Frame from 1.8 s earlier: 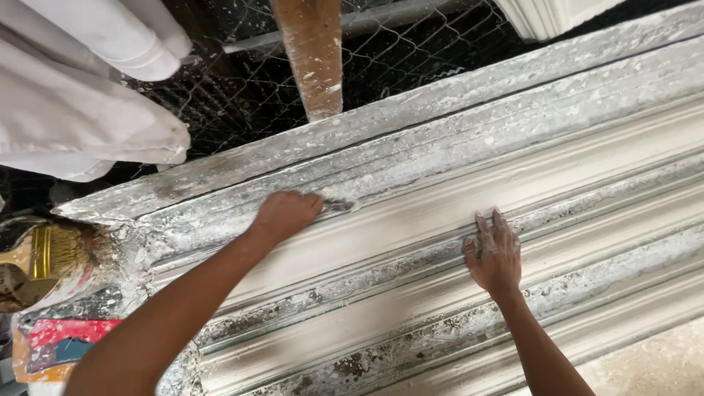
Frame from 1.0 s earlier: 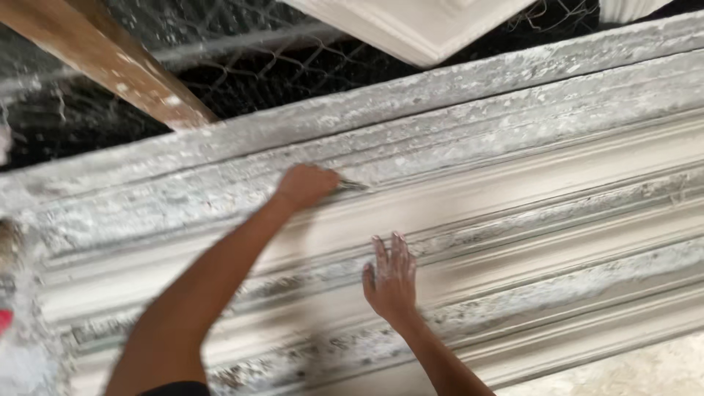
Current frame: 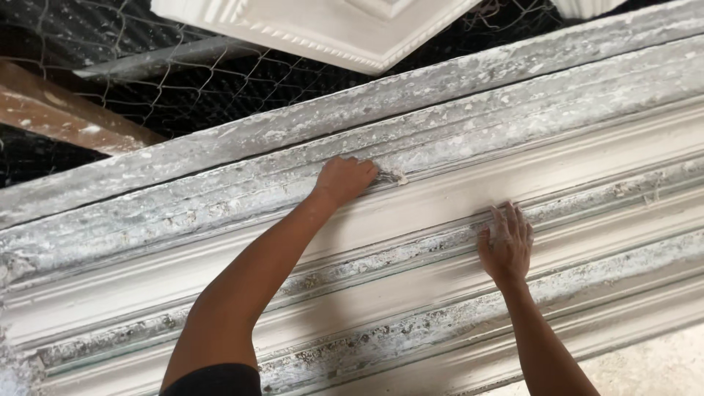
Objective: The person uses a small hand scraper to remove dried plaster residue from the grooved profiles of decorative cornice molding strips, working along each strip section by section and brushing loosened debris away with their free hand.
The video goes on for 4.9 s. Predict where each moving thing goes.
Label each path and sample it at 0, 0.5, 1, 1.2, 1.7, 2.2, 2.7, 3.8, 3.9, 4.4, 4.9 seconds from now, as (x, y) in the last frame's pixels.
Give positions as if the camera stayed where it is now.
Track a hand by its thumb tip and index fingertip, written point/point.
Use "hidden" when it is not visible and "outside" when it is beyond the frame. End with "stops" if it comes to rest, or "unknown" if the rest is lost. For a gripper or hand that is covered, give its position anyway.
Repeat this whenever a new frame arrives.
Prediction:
small metal hand scraper: (381, 176) (390, 173) (402, 169) (466, 152) (501, 138) (502, 136) (503, 145) (634, 109) (633, 109) (673, 95) outside
left hand: (359, 177)/(364, 175) (368, 176)/(376, 171) (373, 176)/(386, 165) (441, 158)/(450, 149) (480, 144)/(488, 138) (478, 139)/(489, 131) (481, 150)/(498, 135) (605, 116)/(612, 109) (616, 112)/(619, 108) (653, 99)/(651, 97) (682, 95)/(688, 87)
right hand: (485, 227)/(494, 206) (475, 225)/(493, 205) (569, 205)/(587, 178) (633, 181)/(649, 157) (643, 182)/(649, 162) (635, 182)/(643, 162) (689, 170)/(696, 145) outside outside outside outside

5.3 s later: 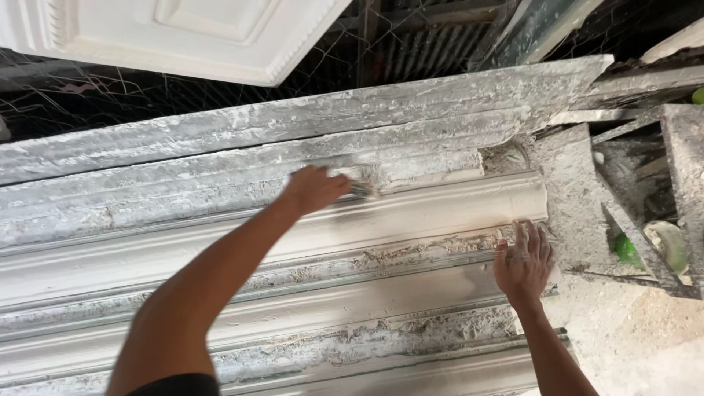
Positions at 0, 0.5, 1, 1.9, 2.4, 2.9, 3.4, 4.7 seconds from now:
small metal hand scraper: (354, 189) (359, 197) (385, 194) (435, 185) (438, 181) (441, 178) (444, 174) (398, 180)
left hand: (330, 188)/(344, 184) (351, 203)/(352, 192) (363, 195)/(370, 190) (417, 185)/(424, 184) (487, 172)/(477, 178) (487, 173)/(481, 177) (415, 182)/(436, 163) (382, 186)/(401, 182)

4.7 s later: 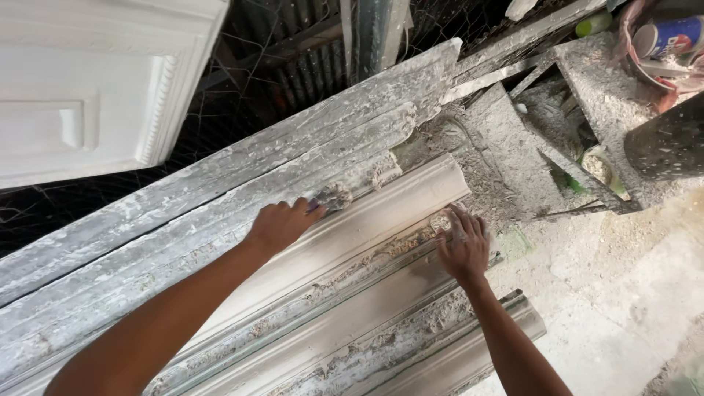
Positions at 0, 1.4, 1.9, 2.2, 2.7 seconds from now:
small metal hand scraper: (326, 201) (386, 169) (378, 171) (373, 171) hidden
left hand: (312, 213)/(329, 202) (379, 173)/(384, 180) (386, 174)/(398, 156) (342, 194)/(357, 176) (383, 159)/(382, 164)

